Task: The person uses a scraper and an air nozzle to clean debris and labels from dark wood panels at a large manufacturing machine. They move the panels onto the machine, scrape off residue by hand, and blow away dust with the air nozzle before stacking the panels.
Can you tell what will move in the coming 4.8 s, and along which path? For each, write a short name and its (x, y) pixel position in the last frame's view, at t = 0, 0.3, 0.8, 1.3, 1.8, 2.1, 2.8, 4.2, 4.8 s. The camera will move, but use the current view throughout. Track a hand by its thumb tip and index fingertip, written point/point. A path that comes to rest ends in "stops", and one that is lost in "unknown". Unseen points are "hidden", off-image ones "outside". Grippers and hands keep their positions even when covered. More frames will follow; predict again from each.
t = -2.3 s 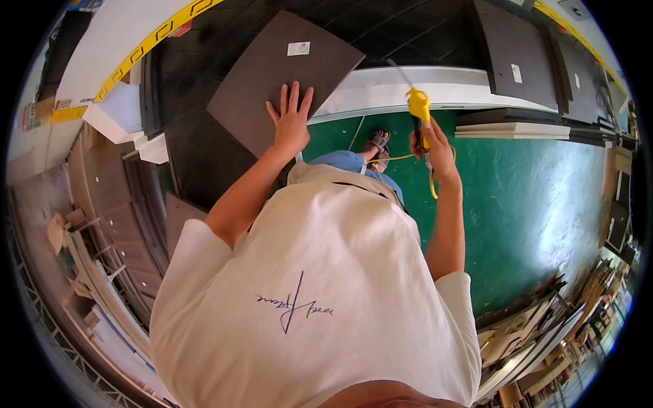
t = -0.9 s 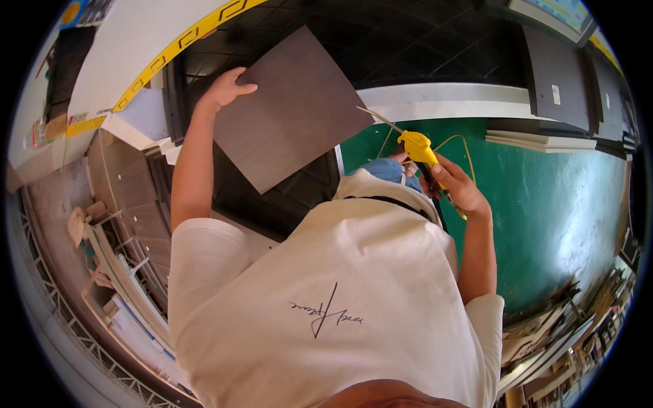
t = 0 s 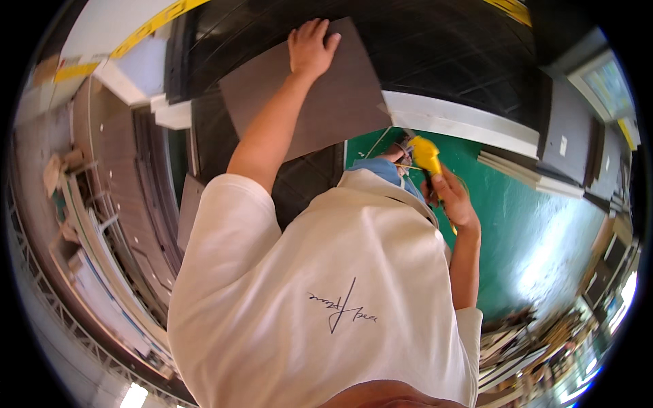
yellow air blow gun: (426, 157) (404, 150) (406, 173) (437, 180) (435, 187) (440, 198) (466, 209) (551, 216) (605, 192)
dark wood panel with label: (309, 92) (311, 92) (303, 97) (300, 97) (303, 94) (309, 96) (299, 51) (564, 173) (604, 155)
left hand: (333, 33)/(321, 19) (253, 74)/(232, 67) (297, 143)/(286, 119) (390, 133)/(405, 111) (348, 130)/(341, 98) (345, 116)/(369, 91) (279, 23)/(239, 25) (329, 93)/(323, 103) (244, 160)/(239, 159)
right hand: (438, 169)/(426, 159) (416, 164)/(404, 155) (417, 188)/(414, 170) (447, 193)/(440, 181) (444, 200)/(433, 195) (449, 213)/(437, 209) (454, 226)/(449, 214) (546, 197)/(543, 197) (600, 187)/(600, 188)

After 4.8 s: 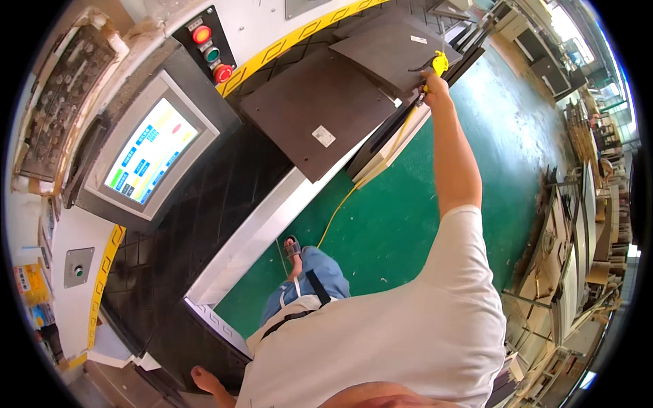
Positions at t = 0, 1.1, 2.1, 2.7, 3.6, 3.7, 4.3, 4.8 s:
yellow air blow gun: (437, 67) (439, 76) (229, 370) (204, 297) (286, 273) (273, 288) (229, 317) (191, 322)
dark wood panel with label: (396, 51) (408, 42) stops
dark wood panel with label and corner holes: (203, 404) (203, 404) (220, 405) (198, 354) (177, 287) stops
left hand: (194, 359)/(194, 360) (248, 339)/(249, 340) outside (216, 384)/(214, 376) (216, 297)/(220, 292) (210, 303)/(210, 300) (211, 322)/(186, 330) (207, 322)/(186, 327)
right hand: (427, 74)/(429, 74) (425, 87)/(419, 89) (234, 372)/(237, 374) (216, 309)/(216, 308) (301, 274)/(282, 282) (284, 290)/(276, 292) (235, 317)/(251, 320) (194, 326)/(206, 318)

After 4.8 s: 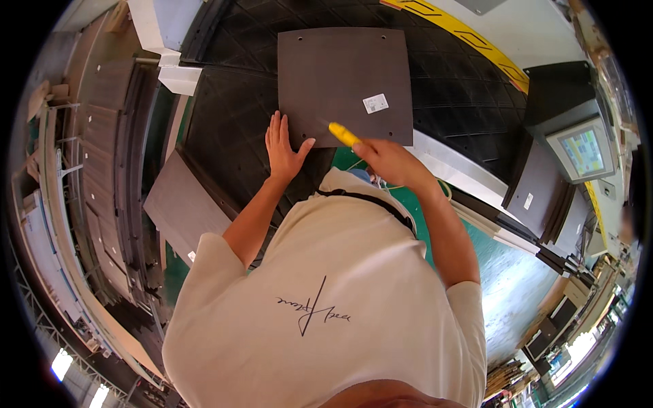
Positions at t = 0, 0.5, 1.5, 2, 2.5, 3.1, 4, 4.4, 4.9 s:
yellow air blow gun: (346, 136) (328, 75) (404, 160) (448, 208) (402, 157) (343, 152) (429, 115) (423, 113) (413, 102)
dark wood panel with label and corner holes: (344, 87) (347, 87) (346, 87) (370, 89) (333, 52) (319, 55) (325, 51) (326, 49) (327, 46)
left hand: (312, 138)/(285, 113) (307, 62)/(282, 42) (350, 145)/(358, 112) (351, 125)/(367, 90) (363, 22)/(346, 0) (360, 11)/outside (355, 8)/outside unknown
right hand: (356, 147)/(359, 152) (335, 87)/(336, 80) (415, 172)/(410, 157) (452, 222)/(431, 212) (413, 177)/(394, 181) (363, 159)/(357, 149) (439, 124)/(423, 120) (429, 122)/(413, 119) (420, 110)/(406, 107)

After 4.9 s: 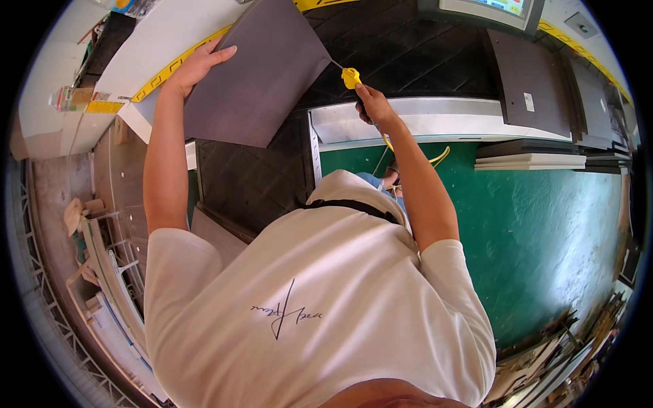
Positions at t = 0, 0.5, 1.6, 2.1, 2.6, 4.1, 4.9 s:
yellow air blow gun: (352, 80) (348, 74) (437, 170) (414, 133) (245, 167) (267, 172) (249, 178)
dark wood panel with label and corner holes: (257, 79) (258, 76) (291, 92) (313, 106) (315, 104) (323, 111) (325, 116)
left hand: (236, 47)/(232, 34) (238, 48)/(235, 37) (290, 111)/(302, 68) (340, 152)/(352, 127) (265, 159)/(260, 153) (294, 174)/(273, 170) (274, 179)/(257, 169)
right hand: (357, 82)/(353, 88) (356, 79)/(348, 85) (428, 191)/(424, 175) (397, 153)/(399, 135) outside (366, 34)/(373, 34) (296, 160)/(297, 159)

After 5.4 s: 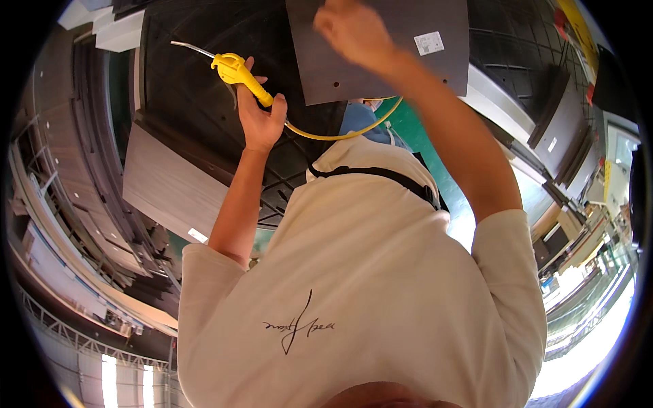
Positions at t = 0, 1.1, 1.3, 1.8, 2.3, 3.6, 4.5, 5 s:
yellow air blow gun: (238, 74) (250, 64) (252, 62) (231, 72) (271, 66) (290, 61) (290, 56) (289, 55)
dark wood panel with label and corner holes: (383, 36) (375, 46) (376, 51) (377, 56) (376, 31) stops
thin metal scraper blade: hidden (470, 83) hidden hidden hidden (449, 99) (447, 38) (443, 18)
left hand: (279, 96)/(254, 63) (296, 88)/(263, 62) (297, 87)/(270, 74) (277, 91)/(252, 63) (304, 95)/(288, 63) (311, 93)/(300, 59) stops
right hand: (324, 32)/(328, 31) (470, 92)/(471, 92) (407, 88)/(408, 82) (364, 51)/(368, 54) (330, 66)/(336, 65) (462, 96)/(457, 92) (457, 38)/(453, 31) (457, 29)/(452, 22)

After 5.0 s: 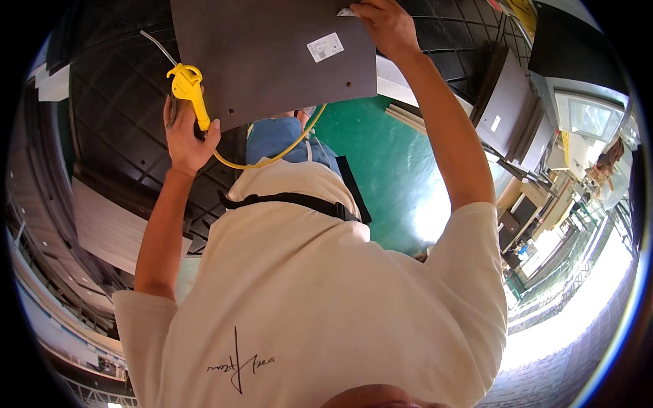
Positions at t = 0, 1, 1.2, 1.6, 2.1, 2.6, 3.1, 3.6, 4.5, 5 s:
yellow air blow gun: (189, 88) (190, 85) (192, 86) (148, 47) (222, 9) hidden hidden hidden hidden (139, 116)
dark wood panel with label and corner holes: (276, 44) (277, 47) (277, 45) (277, 43) (287, 53) (298, 54) (297, 56) (299, 57) (276, 50) (224, 60)
thin metal scraper blade: (347, 12) (359, 75) (361, 87) (334, 130) (367, 28) (362, 28) (361, 29) (360, 29) (321, 121) (332, 63)
left hand: (214, 117)/(202, 87) (215, 116)/(201, 85) (215, 117)/(203, 87) (182, 74)/(173, 45) (232, 8)/outside (221, 3)/outside (220, 5)/outside (221, 5)/outside (181, 2)/outside (161, 140)/(146, 128)
right hand: (364, 21)/(356, 14) (371, 7)/(366, 1) (378, 93)/(367, 83) (335, 118)/(332, 109) (370, 27)/(370, 21) (364, 27)/(368, 22) (363, 24)/(366, 20) (364, 26)/(368, 21) (330, 100)/(321, 99) (344, 47)/(333, 44)

